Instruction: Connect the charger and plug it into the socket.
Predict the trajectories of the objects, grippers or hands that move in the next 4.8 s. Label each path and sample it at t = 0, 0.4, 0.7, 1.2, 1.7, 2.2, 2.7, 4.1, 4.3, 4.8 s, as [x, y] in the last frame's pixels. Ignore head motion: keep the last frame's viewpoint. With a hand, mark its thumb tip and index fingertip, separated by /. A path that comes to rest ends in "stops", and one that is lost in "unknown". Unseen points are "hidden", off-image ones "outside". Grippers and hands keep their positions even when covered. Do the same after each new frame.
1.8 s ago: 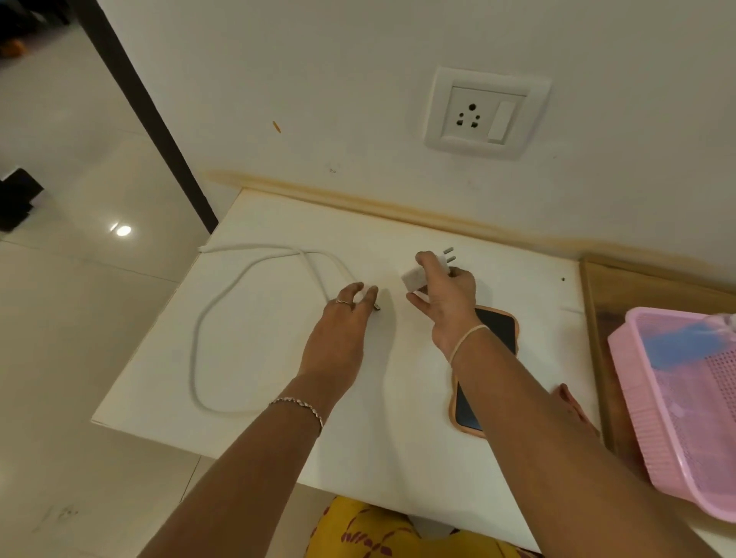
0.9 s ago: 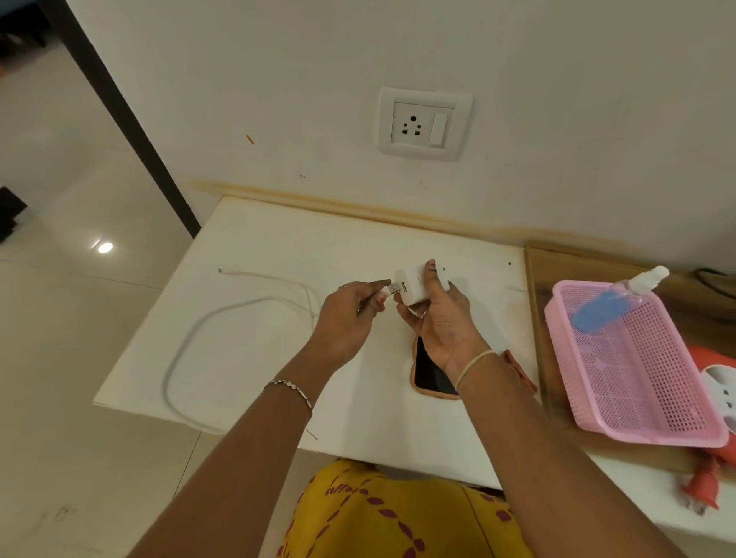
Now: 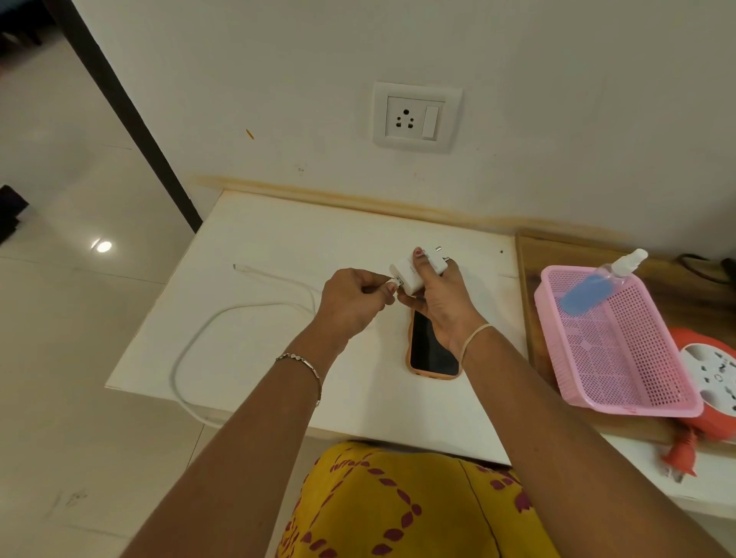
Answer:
white charger adapter: [416, 270] [415, 271] [421, 270] [416, 265] [406, 263] [401, 246] [396, 166] [401, 139] stops
white charging cable: [173, 374] [172, 374] [172, 374] [174, 381] [175, 384] [175, 381] [203, 340] [226, 332] stops
left hand: [392, 282]/[395, 281] [390, 283]/[391, 285] [398, 291]/[385, 284] [387, 275]/[392, 290] [384, 274]/[392, 291] [385, 261]/[395, 276] [388, 208]/[394, 217] [390, 181]/[399, 189] [394, 178]/[402, 185] [398, 180]/[405, 189]
right hand: [416, 251]/[419, 257] [412, 250]/[418, 259] [420, 249]/[420, 259] [419, 245]/[415, 250] [401, 245]/[404, 247] [396, 234]/[398, 242] [398, 167]/[389, 167] [403, 143]/[398, 134] [404, 139]/[405, 139] [401, 130]/[391, 155]

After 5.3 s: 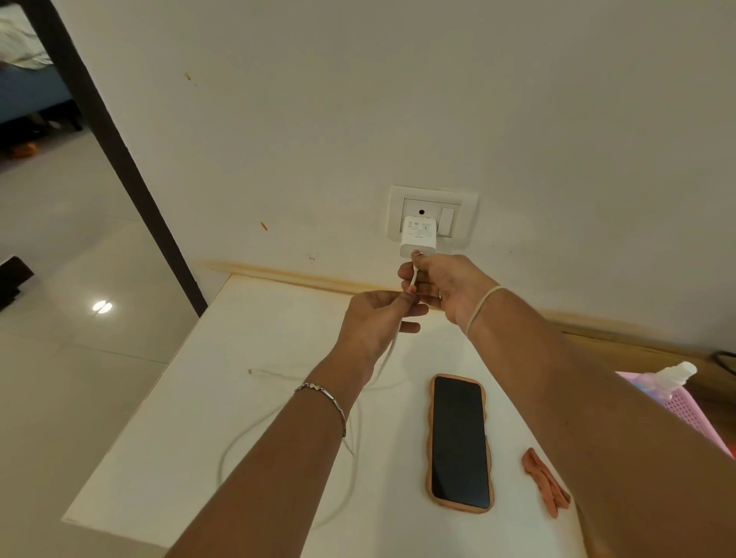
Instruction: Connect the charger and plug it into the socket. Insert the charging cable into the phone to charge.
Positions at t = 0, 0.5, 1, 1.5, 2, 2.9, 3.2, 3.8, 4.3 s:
white charging cable: [221, 463] [229, 457] [225, 464] [232, 459] [217, 482] [254, 483] [255, 456] stops
phone in orange case: [459, 442] [459, 442] [459, 442] [459, 442] [459, 442] [459, 442] [463, 443] [462, 440] [464, 407]
left hand: [414, 285]/[422, 299] [404, 296]/[406, 306] [305, 415]/[307, 415] [307, 453]/[305, 438] [330, 398]/[313, 384] [432, 465]/[432, 440] [420, 460]/[416, 443] [417, 453]/[416, 438] [421, 453]/[414, 431]
right hand: [412, 255]/[404, 265] [413, 256]/[400, 269] [390, 392]/[387, 388] [354, 419]/[361, 411] [361, 451]/[364, 450] [499, 522]/[494, 485] [488, 483]/[487, 467] [492, 456]/[490, 449] [493, 422]/[481, 419]

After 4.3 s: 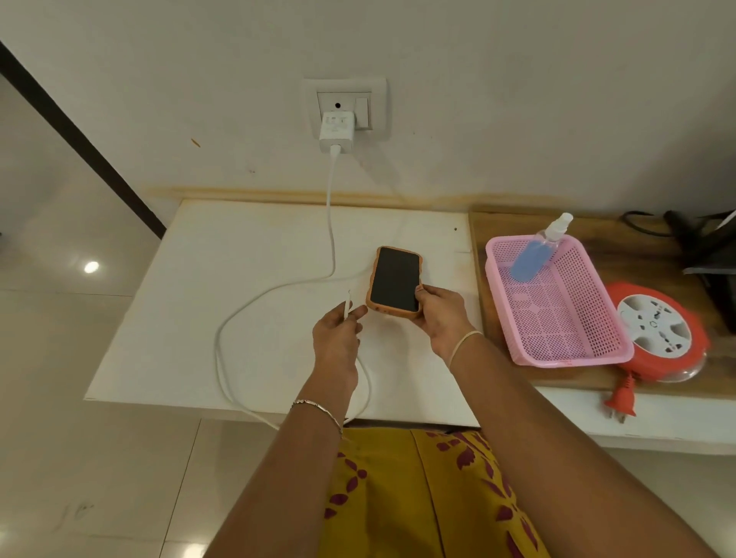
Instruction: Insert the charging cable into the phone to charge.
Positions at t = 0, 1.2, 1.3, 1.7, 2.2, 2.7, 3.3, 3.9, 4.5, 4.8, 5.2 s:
white charging cable: [219, 330] [216, 334] [215, 334] [215, 335] [214, 335] [214, 333] [213, 333] [214, 335] [205, 339] [174, 350] [168, 347]
phone in orange case: [394, 281] [394, 265] [394, 265] [389, 265] [392, 275] [391, 292] [392, 293] [391, 294] [384, 293] stops
left hand: [357, 317]/[353, 304] [390, 311]/[387, 310] [389, 312]/[388, 312] [389, 315]/[387, 316] [392, 335]/[381, 322] [391, 347]/[376, 332] [393, 340]/[371, 323] [372, 346]/[347, 324] [319, 341]/[318, 351] [344, 390]/[321, 381] [315, 372]/[316, 367]
right hand: [419, 289]/[411, 289] [413, 277]/[417, 269] [412, 276]/[417, 266] [409, 276]/[417, 264] [414, 289]/[418, 274] [415, 302]/[415, 290] [417, 305]/[418, 300] [403, 322]/[416, 314] [357, 358]/[357, 371] [341, 353]/[338, 359] [354, 336]/[363, 350]

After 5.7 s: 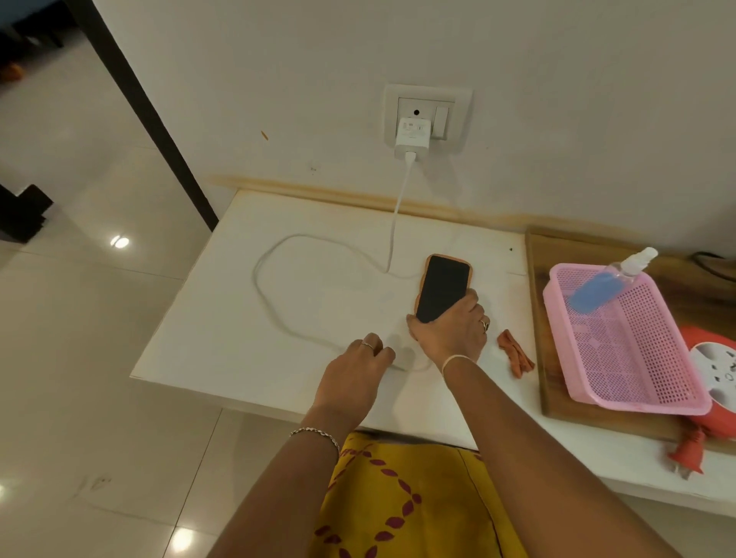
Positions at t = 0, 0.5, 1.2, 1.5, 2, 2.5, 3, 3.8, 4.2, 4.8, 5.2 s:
white charging cable: [255, 273] [271, 266] [278, 274] stops
left hand: [367, 368]/[386, 354] [371, 359]/[371, 348] [375, 347]/[372, 338] [376, 332]/[376, 328] [379, 312]/[380, 287] [386, 318]/[378, 284] [408, 326]/[407, 311] [420, 331]/[419, 316] [422, 335]/[419, 314] stops
right hand: [407, 315]/[469, 293] [418, 308]/[477, 285] [445, 194]/[436, 135] [443, 195]/[436, 137] [441, 196]/[437, 137] [450, 210]/[460, 171] [471, 311]/[478, 292] [468, 332]/[469, 312] [459, 333]/[468, 313] [467, 335]/[464, 313] [468, 333]/[465, 313]

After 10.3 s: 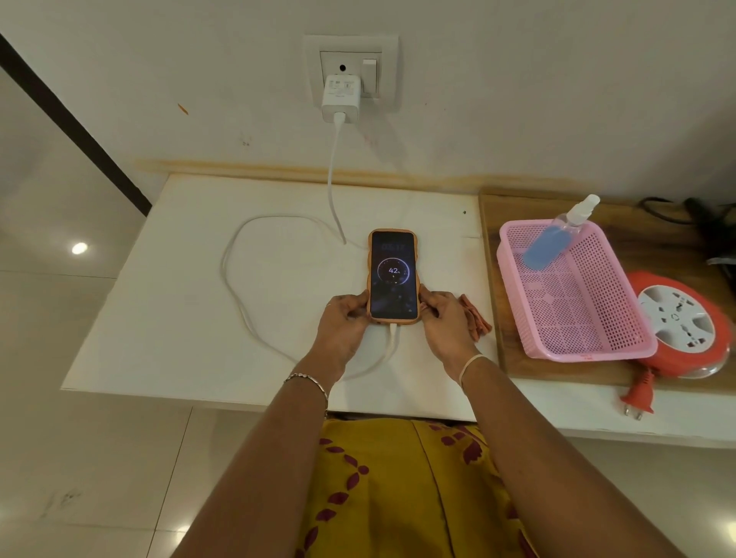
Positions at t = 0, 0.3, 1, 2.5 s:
small orange cloth tie: [475, 318] [475, 318] [475, 318] [561, 293]
left hand: [373, 307]/[373, 297] [370, 307]/[373, 295] [370, 303]/[366, 299] [434, 335]/[407, 287]
right hand: [422, 297]/[416, 290] [422, 299]/[416, 291] [422, 299]/[419, 295] [557, 302]/[561, 286]

